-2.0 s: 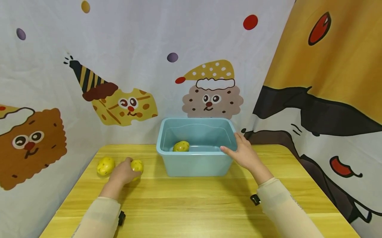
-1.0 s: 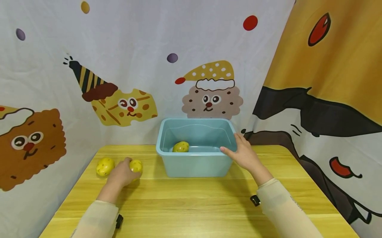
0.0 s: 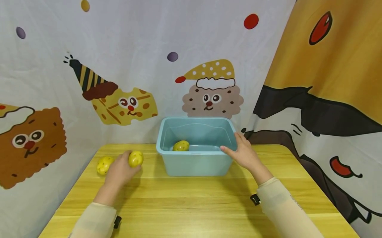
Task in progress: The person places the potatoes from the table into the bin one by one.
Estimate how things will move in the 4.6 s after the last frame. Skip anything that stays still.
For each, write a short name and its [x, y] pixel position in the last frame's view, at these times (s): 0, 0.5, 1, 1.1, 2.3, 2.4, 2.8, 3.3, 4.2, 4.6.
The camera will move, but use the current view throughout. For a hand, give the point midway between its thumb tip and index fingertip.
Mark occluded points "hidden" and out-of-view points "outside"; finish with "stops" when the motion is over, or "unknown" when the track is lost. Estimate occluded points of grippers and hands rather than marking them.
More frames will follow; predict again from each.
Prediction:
yellow speckled potato: [135, 159] [135, 154] [135, 149] [135, 148] [141, 140] [142, 140] [146, 138] [152, 134] [156, 129] [159, 127]
left hand: [135, 159] [134, 154] [134, 150] [135, 149] [142, 139] [143, 139] [147, 137] [153, 134] [158, 128] [161, 127]

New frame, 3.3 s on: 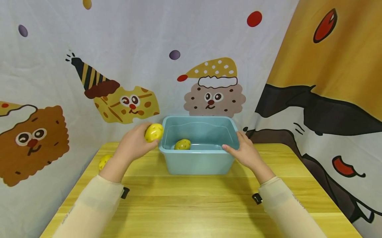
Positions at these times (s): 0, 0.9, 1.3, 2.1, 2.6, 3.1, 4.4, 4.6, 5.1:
yellow speckled potato: [153, 133] [158, 128] [161, 126] [166, 125] [170, 127] [170, 130] [172, 134] stops
left hand: [155, 132] [160, 127] [163, 126] [168, 125] [171, 126] [172, 129] [175, 132] stops

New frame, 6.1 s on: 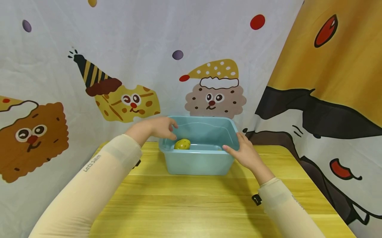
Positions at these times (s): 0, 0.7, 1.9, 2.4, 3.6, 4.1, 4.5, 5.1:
left hand: [178, 133] [178, 135] [175, 136] [174, 138] [167, 142] [159, 141] [151, 141] [140, 143]

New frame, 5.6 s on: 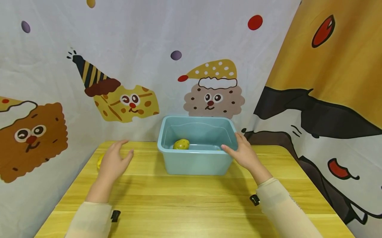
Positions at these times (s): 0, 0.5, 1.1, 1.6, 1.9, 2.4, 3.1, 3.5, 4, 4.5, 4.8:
left hand: [130, 146] [121, 147] [113, 149] [107, 152] [104, 154] [103, 154] [103, 156] [104, 156] stops

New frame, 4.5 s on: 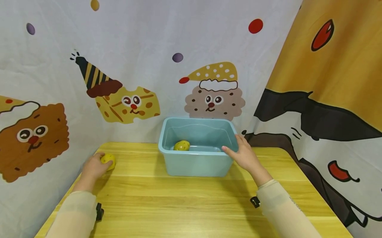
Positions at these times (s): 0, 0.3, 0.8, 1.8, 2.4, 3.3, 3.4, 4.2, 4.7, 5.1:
yellow speckled potato: [107, 161] [108, 161] [108, 161] [109, 161] [109, 162] [109, 162] [109, 162] [112, 156] [114, 151] [115, 147]
left hand: [107, 158] [107, 158] [109, 158] [109, 159] [110, 161] [111, 159] [111, 159] [113, 154] [116, 149] [118, 144]

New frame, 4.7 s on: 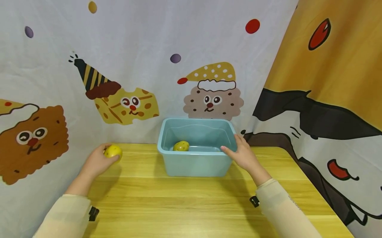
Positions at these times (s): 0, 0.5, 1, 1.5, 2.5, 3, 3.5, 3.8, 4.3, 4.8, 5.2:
yellow speckled potato: [113, 152] [114, 148] [119, 144] [123, 141] [136, 136] [141, 132] [147, 129] [150, 128] [154, 127] [159, 126] [160, 126]
left hand: [115, 150] [117, 145] [121, 141] [126, 139] [138, 133] [144, 130] [150, 127] [153, 126] [158, 124] [163, 124] [165, 124]

